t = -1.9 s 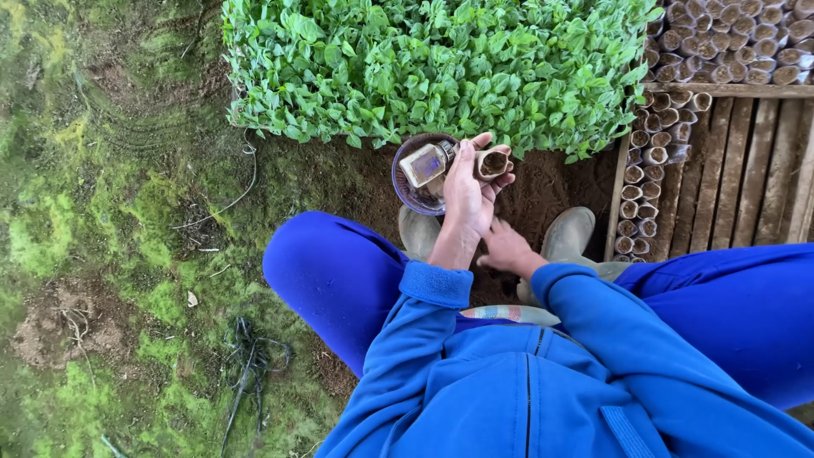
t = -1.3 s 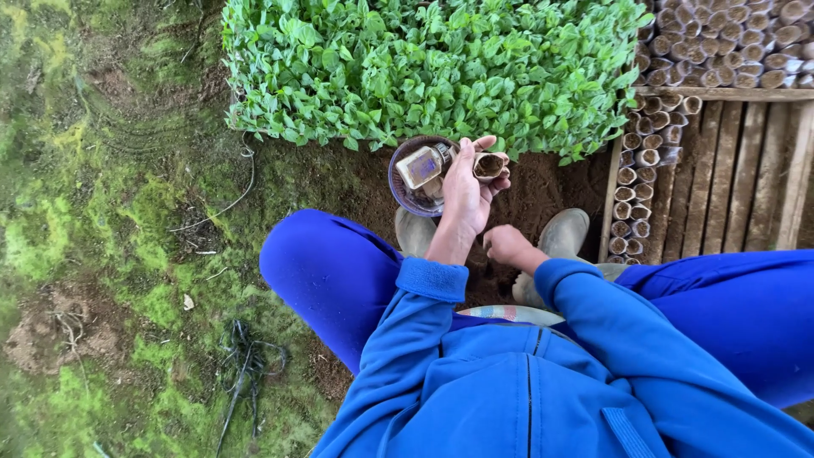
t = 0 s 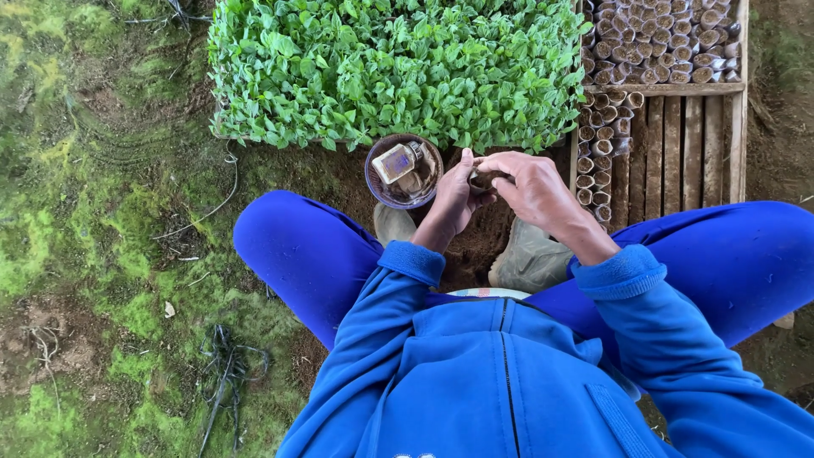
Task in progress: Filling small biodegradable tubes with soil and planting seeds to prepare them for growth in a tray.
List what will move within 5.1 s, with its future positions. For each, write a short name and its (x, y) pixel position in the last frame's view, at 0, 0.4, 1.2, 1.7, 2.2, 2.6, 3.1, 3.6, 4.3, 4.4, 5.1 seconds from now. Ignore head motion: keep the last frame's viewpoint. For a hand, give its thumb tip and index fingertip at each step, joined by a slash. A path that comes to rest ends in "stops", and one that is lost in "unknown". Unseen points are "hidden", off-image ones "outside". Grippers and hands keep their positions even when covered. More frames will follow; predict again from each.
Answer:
right hand: (498, 183)/(479, 171) (492, 177)/(482, 161) (505, 175)/(483, 175) (512, 170)/(486, 167) (502, 168)/(486, 147) (479, 172)/(480, 154) (479, 174)/(478, 156) (488, 167)/(484, 155) (478, 176)/(477, 159) stops

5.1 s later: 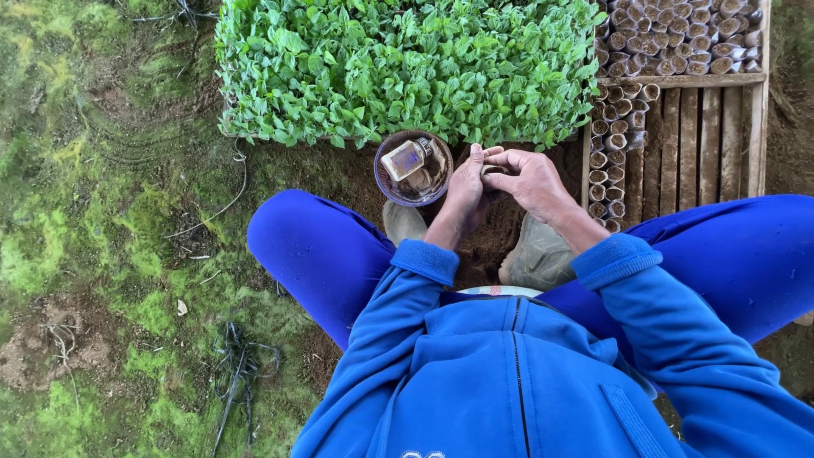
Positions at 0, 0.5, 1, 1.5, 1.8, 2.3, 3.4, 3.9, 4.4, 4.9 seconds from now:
small soil-filled biodegradable tube: (492, 176) (493, 177) (492, 178) (492, 174) (488, 173) (479, 168) (480, 164) (484, 161) stops
left hand: (475, 144)/(499, 151) (477, 144)/(498, 147) (475, 145)/(499, 150) (476, 143)/(498, 151) (470, 141)/(495, 151) (453, 138)/(486, 150) (456, 131)/(485, 148) (462, 128)/(486, 148) stops
right hand: (482, 178)/(486, 158) (489, 168)/(491, 160) (485, 180)/(487, 159) (489, 170)/(487, 159) (504, 161)/(492, 156) (486, 221)/(488, 207) (494, 215)/(492, 207) (509, 152)/(492, 145) (489, 158)/(489, 139) (494, 154)/(487, 145)

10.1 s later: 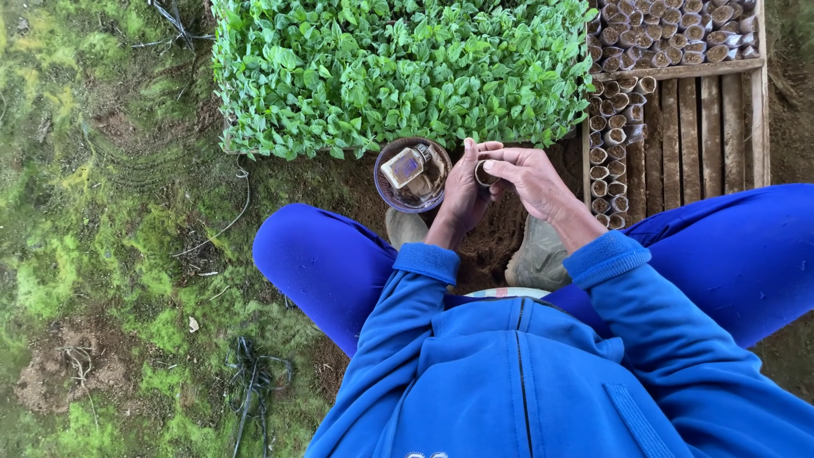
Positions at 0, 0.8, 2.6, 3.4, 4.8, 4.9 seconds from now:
small soil-filled biodegradable tube: (486, 173) (485, 171) (711, 102) (597, 284) (583, 289) (583, 288)
left hand: (466, 139)/(495, 145) (459, 136)/(491, 141) (454, 161)/(447, 159) (442, 182)/(434, 180) (435, 192)/(417, 185) (435, 191)/(417, 185)
right hand: (488, 165)/(480, 157) (481, 171)/(480, 152) (696, 120)/(722, 109) (591, 288)/(600, 272) (585, 292)/(585, 279) (585, 292)/(584, 277)

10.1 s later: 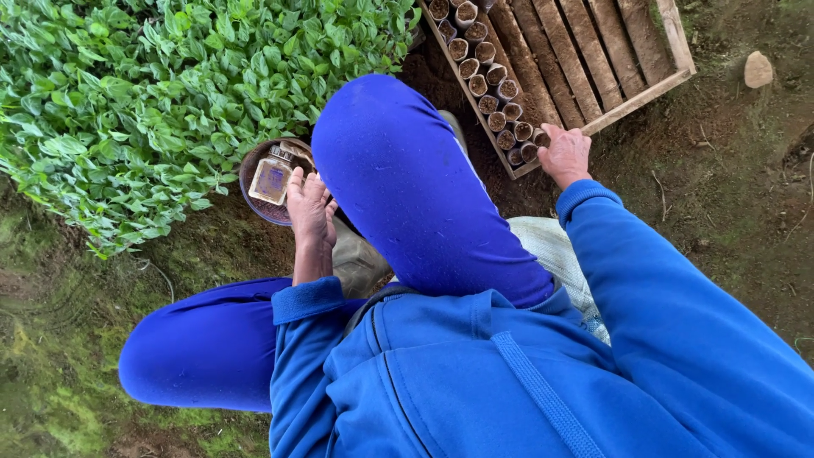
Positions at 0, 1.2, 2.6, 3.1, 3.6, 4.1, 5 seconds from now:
small soil-filled biodegradable tube: (542, 139) hidden hidden (526, 133) stops
left hand: (321, 170)/(292, 169) (278, 157)/(281, 149) (320, 152)/(319, 159) (310, 139)/(309, 153) (312, 152)/(311, 155) (307, 150)/(310, 151) (302, 157)/(307, 159)
right hand: (543, 148)/(544, 127) (429, 86)/(419, 69) (374, 199)/(373, 191) (377, 208)/(379, 199) (365, 198)/(368, 186) (368, 212)/(372, 198) (375, 175)/(372, 162)

